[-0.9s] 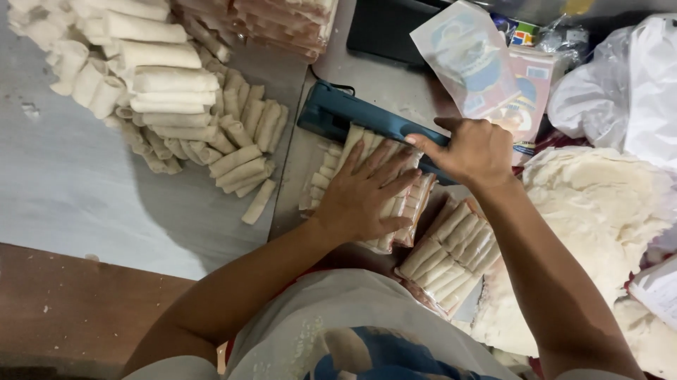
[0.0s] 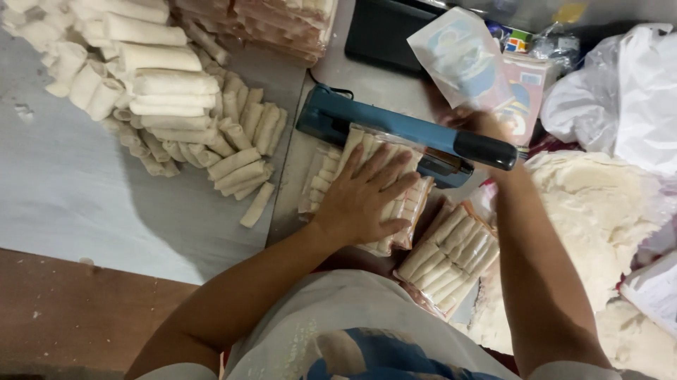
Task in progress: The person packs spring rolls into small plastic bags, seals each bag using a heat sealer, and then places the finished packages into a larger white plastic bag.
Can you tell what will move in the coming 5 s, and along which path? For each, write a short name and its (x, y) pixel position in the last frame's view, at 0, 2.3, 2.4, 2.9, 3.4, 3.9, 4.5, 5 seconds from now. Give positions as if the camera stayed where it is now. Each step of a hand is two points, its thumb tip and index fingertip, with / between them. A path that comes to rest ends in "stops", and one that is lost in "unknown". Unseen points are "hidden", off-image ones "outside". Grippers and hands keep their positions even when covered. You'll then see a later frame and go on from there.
blue heat sealer: (386, 129) (385, 136) (384, 135) (388, 142) (396, 146) (405, 153) (394, 139) (394, 139)
clear bag of spring rolls: hidden hidden hidden (230, 78) (307, 301) (309, 298) (304, 298) (300, 310)
right hand: (444, 115)/(451, 103) (413, 141)/(439, 140) (414, 141)/(440, 141) (410, 144)/(438, 145) (443, 131)/(443, 124) (494, 145)/(480, 142) (421, 146)/(433, 138) (426, 146)/(431, 140)

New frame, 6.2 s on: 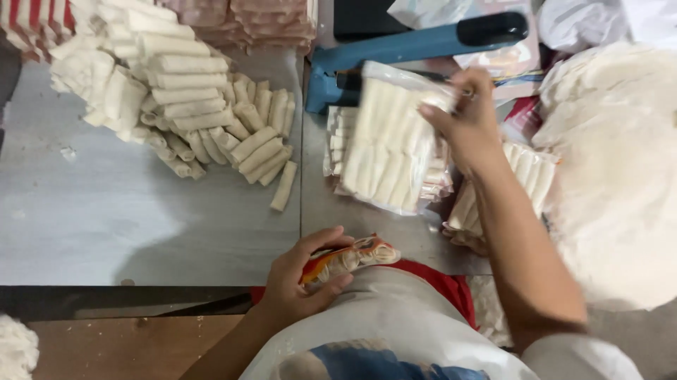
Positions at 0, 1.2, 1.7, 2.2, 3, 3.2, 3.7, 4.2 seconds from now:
clear bag of spring rolls: (394, 139) (513, 184) stops
clear bag of spring rolls: (349, 261) (409, 202) (381, 184) (399, 169) (392, 171) (395, 163) (407, 128) (408, 120)
left hand: (347, 277)/(339, 229) (411, 190)/(413, 170) (362, 176)/(364, 167) (382, 193)/(382, 170) (377, 145)/(379, 141) (384, 92)/(380, 96) (441, 137)/(433, 92) (447, 154)/(438, 95)
right hand: (427, 107)/(460, 86) (418, 225)/(434, 145) (415, 189)/(396, 174) (405, 168)/(391, 155) (413, 146)/(418, 150) (417, 102)/(423, 100) (413, 79)/(430, 77) outside/(479, 4)

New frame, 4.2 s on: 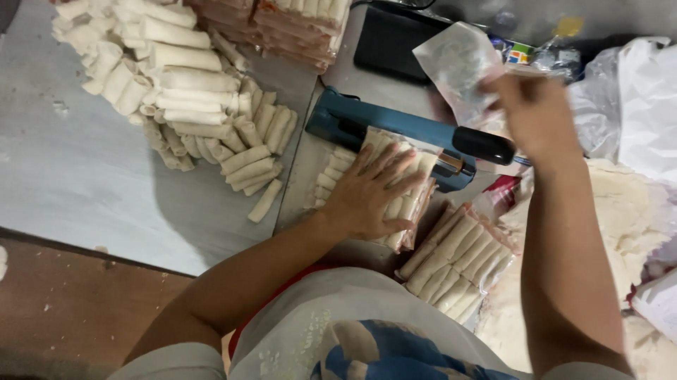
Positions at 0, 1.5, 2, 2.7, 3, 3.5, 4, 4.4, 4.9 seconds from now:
blue heat sealer: (394, 129) (381, 130) (378, 128) (390, 132) (395, 128) stops
clear bag of spring rolls: (389, 188) (375, 190) (375, 190) (375, 190) (375, 190) (376, 190) (470, 260) stops
clear bag of spring rolls: hidden (249, 14) (301, 262) (305, 258) (309, 264) (313, 261) (317, 257) (317, 260) (354, 268)
left hand: (413, 228)/(423, 174) outside (306, 302)/(315, 241) (287, 278)/(291, 254) (288, 279)/(296, 263) (291, 281)/(297, 261) (292, 270)/(303, 253) (295, 273)/(303, 257) (327, 270)/(343, 260)
right hand: (478, 86)/(487, 100) (406, 140)/(438, 144) (404, 138)/(450, 158) (471, 127)/(463, 129) (474, 162)/(467, 172) (403, 168)/(421, 172) (514, 252)/(547, 251) (433, 250)/(475, 218) (385, 283)/(426, 221)

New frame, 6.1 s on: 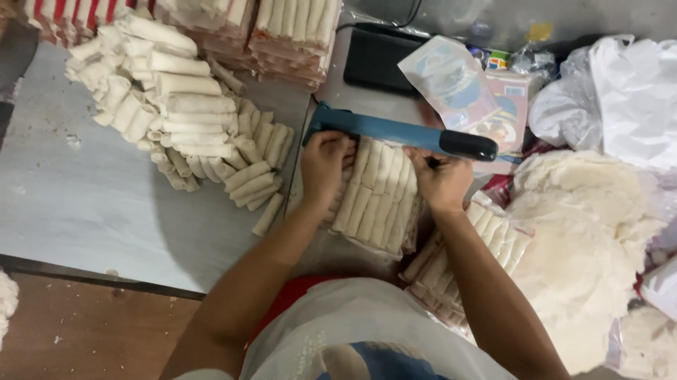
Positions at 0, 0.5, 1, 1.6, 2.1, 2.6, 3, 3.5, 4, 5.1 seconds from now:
blue heat sealer: (389, 132) (389, 132) (376, 135) (380, 137) (369, 136) (368, 139) (368, 140) (380, 136) stops
clear bag of spring rolls: (379, 196) (386, 196) (381, 195) (372, 197) (372, 197) (372, 197) (372, 197) (372, 197) (374, 196) (279, 232)
clear bag of spring rolls: hidden hidden hidden hidden hidden (236, 79) (319, 269) (300, 268) (311, 278) (376, 254)
left hand: (351, 141)/(348, 136) (417, 233)/(422, 177) (415, 228)/(417, 172) (358, 122)/(353, 105) unknown
right hand: (411, 148)/(417, 150) (418, 156)/(441, 148) (404, 140)/(435, 142) (404, 151)/(426, 141) (399, 149)/(423, 144) (391, 149)/(440, 165) (395, 145)/(420, 141) (474, 115)/(451, 125) (424, 152)/(424, 147) (386, 261)/(402, 226)

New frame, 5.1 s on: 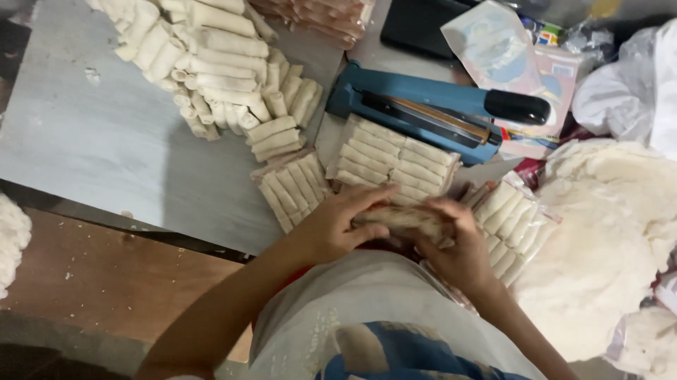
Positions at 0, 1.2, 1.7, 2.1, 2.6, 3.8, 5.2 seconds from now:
blue heat sealer: (418, 106) (418, 106) (418, 106) (418, 106) (402, 104) (401, 99) (418, 96)
clear bag of spring rolls: (400, 223) (401, 194) (412, 162) (412, 159) (406, 165) stops
clear bag of spring rolls: hidden hidden hidden hidden hidden outside (299, 195)
left hand: (388, 231)/(396, 190) (401, 148)/(407, 146) (437, 165)/(446, 133) (446, 193)/(452, 136) (440, 196)/(451, 140) outside unknown
right hand: (409, 231)/(431, 196) (436, 166)/(436, 166) (440, 117)/(462, 109) (483, 75)/(490, 78) (439, 116)/(461, 111) (431, 113)/(457, 112) (545, 88)/(510, 97)

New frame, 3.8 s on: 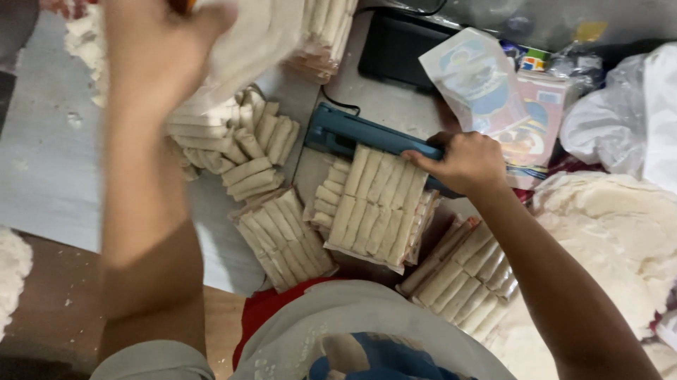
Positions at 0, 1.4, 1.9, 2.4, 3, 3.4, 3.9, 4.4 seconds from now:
blue heat sealer: (376, 139) (388, 142) (394, 145) stops
clear bag of spring rolls: (378, 207) (378, 207) (381, 203) (291, 236) (251, 243) stops
clear bag of spring rolls: (249, 47) (274, 238) (274, 238) hidden hidden hidden hidden hidden
clear bag of spring rolls: hidden hidden hidden (173, 321) (367, 279) (359, 273) (369, 263) (372, 236)
right hand: (404, 155)/(436, 148) (517, 134)/(485, 139) (435, 165)/(437, 170) (310, 252)/(332, 187) (393, 287)/(394, 269) (390, 291)/(368, 275) (386, 274)/(379, 244) (410, 199)/(415, 201)

